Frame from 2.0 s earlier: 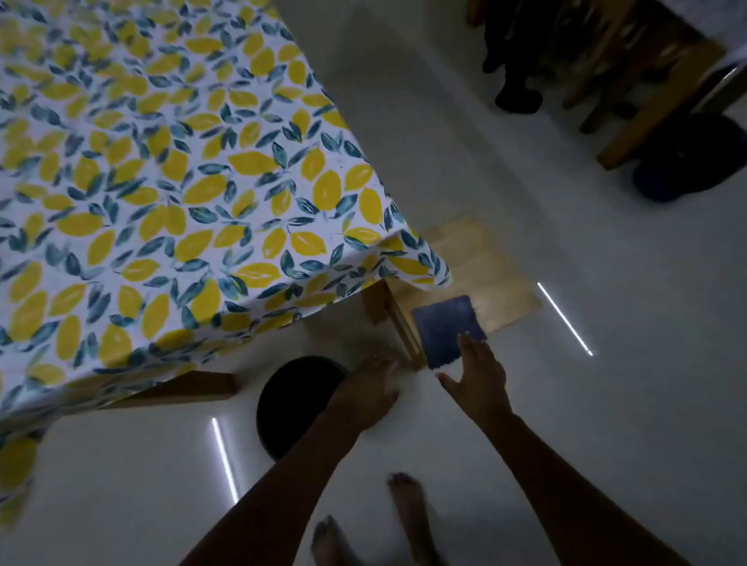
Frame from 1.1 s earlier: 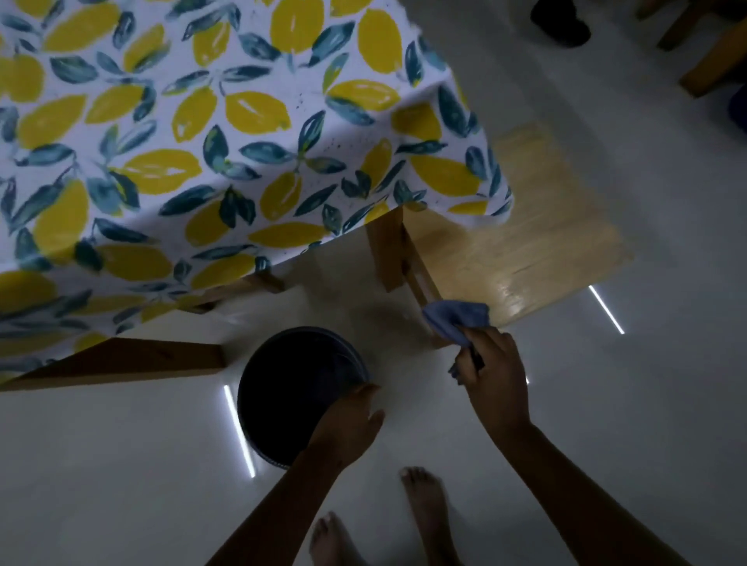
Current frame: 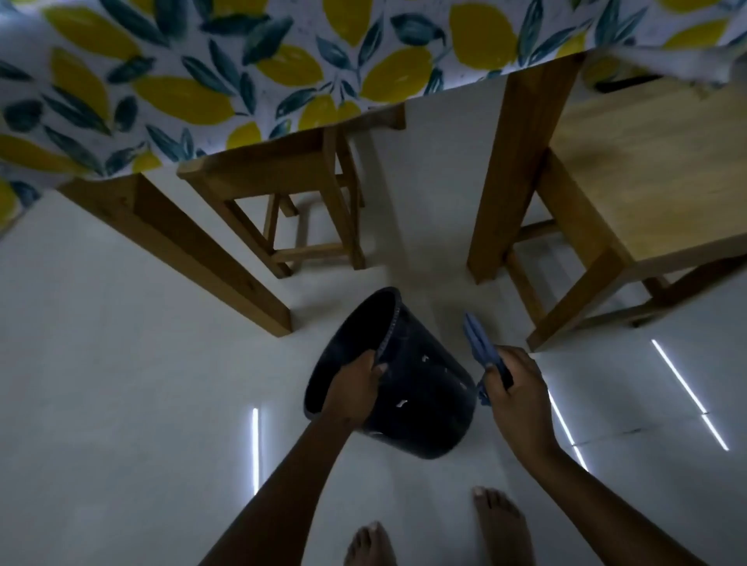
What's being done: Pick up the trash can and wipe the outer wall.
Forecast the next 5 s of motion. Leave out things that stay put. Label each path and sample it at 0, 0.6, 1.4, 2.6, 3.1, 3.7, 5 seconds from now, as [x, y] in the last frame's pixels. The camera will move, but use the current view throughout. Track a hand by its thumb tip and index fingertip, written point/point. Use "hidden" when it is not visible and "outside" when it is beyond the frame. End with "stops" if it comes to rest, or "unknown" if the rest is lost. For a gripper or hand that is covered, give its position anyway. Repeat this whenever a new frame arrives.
blue cloth: [486, 356] [408, 385] [423, 397] [421, 368] [435, 382] [410, 378] [418, 401]
black plastic trash can: [392, 376] [399, 403] [398, 412] [408, 396] [408, 397] [412, 396] [388, 408]
left hand: [383, 360]/[379, 364] [360, 369]/[362, 365] [353, 381]/[354, 384] [361, 365]/[361, 360] [363, 357]/[362, 345] [366, 353]/[366, 347] [381, 333]/[377, 347]
right hand: [489, 367]/[484, 370] [391, 394]/[396, 356] [395, 399]/[404, 370] [404, 367]/[412, 343] [413, 375]/[423, 353] [390, 383]/[394, 352] [394, 411]/[397, 376]

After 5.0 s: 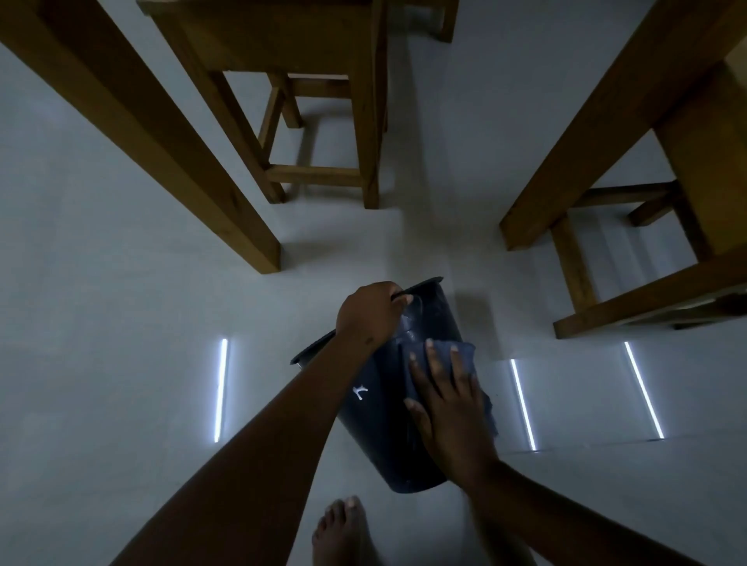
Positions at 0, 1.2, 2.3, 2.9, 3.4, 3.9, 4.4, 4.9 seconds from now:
blue cloth: [444, 385] [460, 343] [467, 349] [469, 353] [467, 365] [476, 358] [469, 347] [473, 335]
black plastic trash can: [397, 383] [422, 373] [436, 364] [436, 361] [442, 357] stops
left hand: [405, 291]/[395, 307] [405, 308]/[398, 311] [426, 285]/[417, 289] [408, 294]/[406, 294] [420, 287]/[415, 291] [415, 290]/[403, 305] [421, 280]/[408, 299] [425, 277]/[413, 295]
right hand: [410, 392]/[417, 349] [452, 340]/[465, 306] [433, 356]/[440, 316] [449, 346]/[460, 313] [429, 376]/[437, 335] [445, 358]/[454, 318] [440, 348]/[443, 310] [450, 328]/[460, 294]

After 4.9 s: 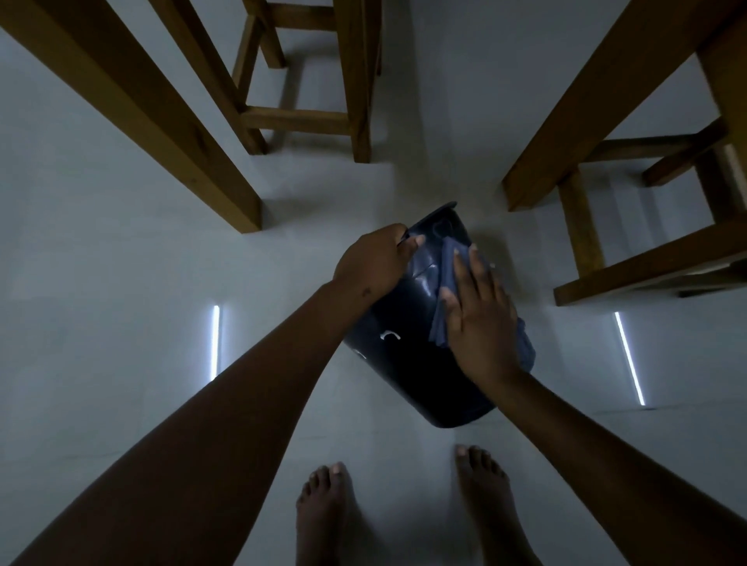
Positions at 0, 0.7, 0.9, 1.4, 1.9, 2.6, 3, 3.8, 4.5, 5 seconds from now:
blue cloth: [469, 299] [476, 323] [464, 303] [453, 298] [457, 292] [460, 312] [463, 315] [462, 316] [472, 313] [456, 317]
black plastic trash can: [432, 317] [426, 316] [432, 313] [422, 319] [421, 316] [430, 308] [432, 310] [440, 303] [430, 313] [430, 311]
left hand: [418, 233]/[404, 254] [388, 253]/[380, 274] [398, 245]/[387, 265] [407, 230]/[396, 254] [398, 236]/[390, 252] [406, 229]/[397, 244] [405, 229]/[396, 247] [394, 240]/[384, 262] [403, 229]/[392, 253] [403, 228]/[390, 252]
right hand: [444, 291]/[457, 254] [443, 319]/[454, 279] [427, 307]/[432, 264] [433, 293]/[442, 255] [445, 284]/[453, 249] [422, 319]/[427, 276] [425, 318]/[430, 275] [428, 322]/[431, 282] [439, 309]/[450, 270] [415, 322]/[420, 279]

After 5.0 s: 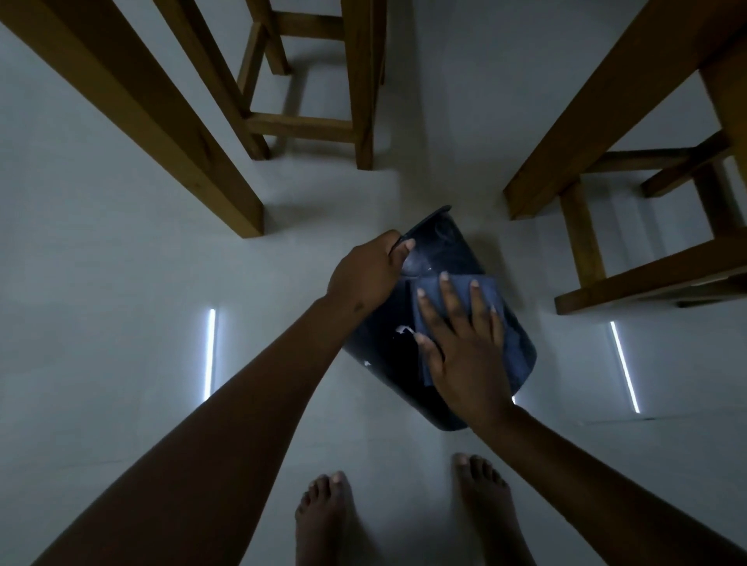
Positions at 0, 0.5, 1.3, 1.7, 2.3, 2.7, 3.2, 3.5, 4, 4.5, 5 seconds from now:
blue cloth: [461, 327] [463, 327] [466, 324] [476, 331] [476, 298] [478, 298] [475, 299] [476, 325] [469, 313] [475, 296] [484, 289]
black plastic trash can: [435, 320] [429, 328] [431, 327] [435, 322] [447, 313] [448, 313] [435, 311] [438, 308] [439, 308] [447, 310] [449, 307]
left hand: [409, 237]/[396, 260] [417, 244]/[404, 266] [424, 239]/[408, 257] [409, 250]/[399, 262] [422, 239]/[414, 253] [424, 234]/[416, 248] [420, 232]/[412, 241] [411, 231]/[402, 253] [416, 228]/[407, 247] [430, 229]/[422, 244] [430, 228]/[423, 241]
right hand: [420, 331]/[425, 287] [426, 331]/[439, 286] [429, 328]/[436, 284] [431, 334]/[440, 291] [447, 299]/[456, 257] [440, 301]/[450, 259] [452, 296]/[456, 255] [437, 329]/[447, 286] [431, 317]/[433, 275] [448, 296]/[457, 256] [461, 282]/[470, 244]

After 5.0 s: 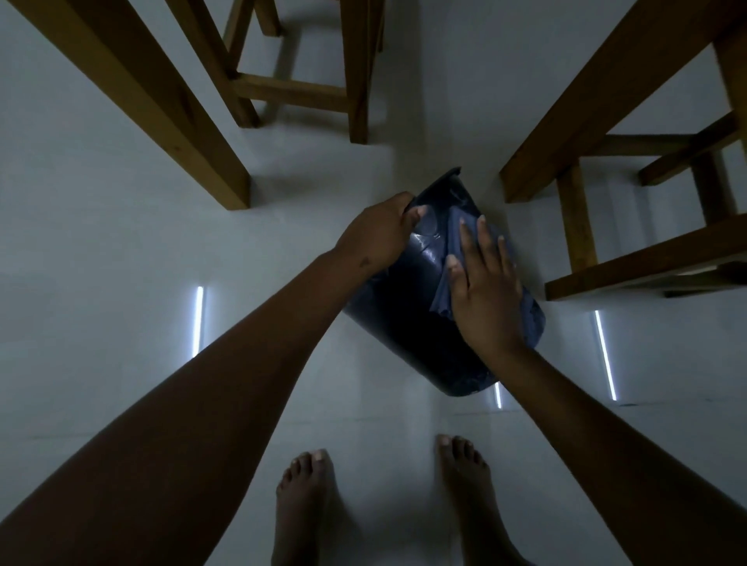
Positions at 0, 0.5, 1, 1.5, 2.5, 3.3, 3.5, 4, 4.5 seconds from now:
blue cloth: [476, 268] [480, 273] [472, 280] [466, 271] [468, 281] [452, 290] [463, 275] [442, 310] [445, 323]
black plastic trash can: [439, 286] [448, 279] [432, 298] [431, 297] [426, 301] [425, 302] [422, 305] stops
left hand: [423, 202]/[415, 216] [405, 224]/[403, 234] [425, 207]/[411, 225] [421, 206]/[409, 225] [419, 214]/[404, 238] [420, 210]/[404, 235] [410, 219]/[396, 241] [398, 223]/[386, 248] [403, 221]/[390, 249]
right hand: [452, 260]/[464, 222] [457, 269]/[471, 229] [451, 270]/[469, 234] [442, 263]/[456, 225] [452, 280]/[464, 239] [426, 310]/[423, 262] [448, 274]/[459, 234] [422, 342]/[414, 288] [438, 362]/[403, 328]

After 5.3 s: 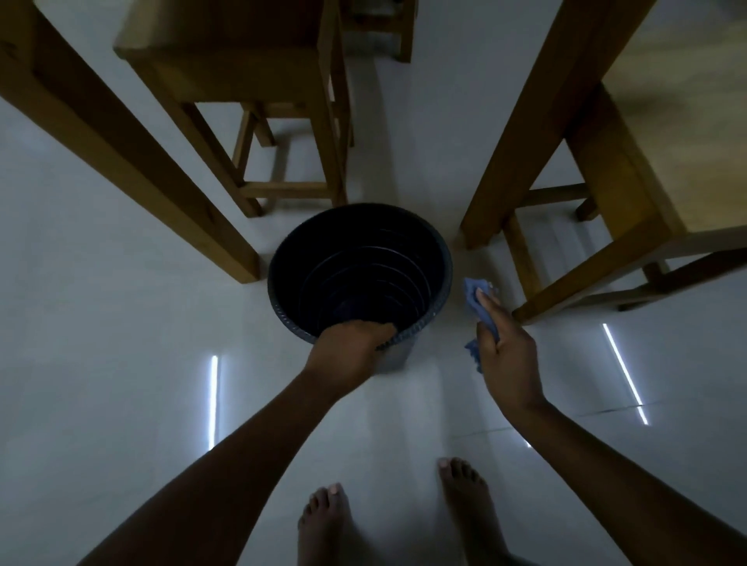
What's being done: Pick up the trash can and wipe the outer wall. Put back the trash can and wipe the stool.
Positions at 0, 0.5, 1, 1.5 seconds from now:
blue cloth: [481, 317] [507, 317] [745, 158] outside
black plastic trash can: [360, 284] [377, 314] [398, 327] [398, 327]
left hand: [382, 348]/[391, 342] [412, 406]/[403, 378] [541, 255]/[534, 245] [548, 241]/[546, 210]
right hand: [480, 327]/[482, 291] [506, 327]/[509, 285] [731, 186]/outside [647, 191]/[686, 136]

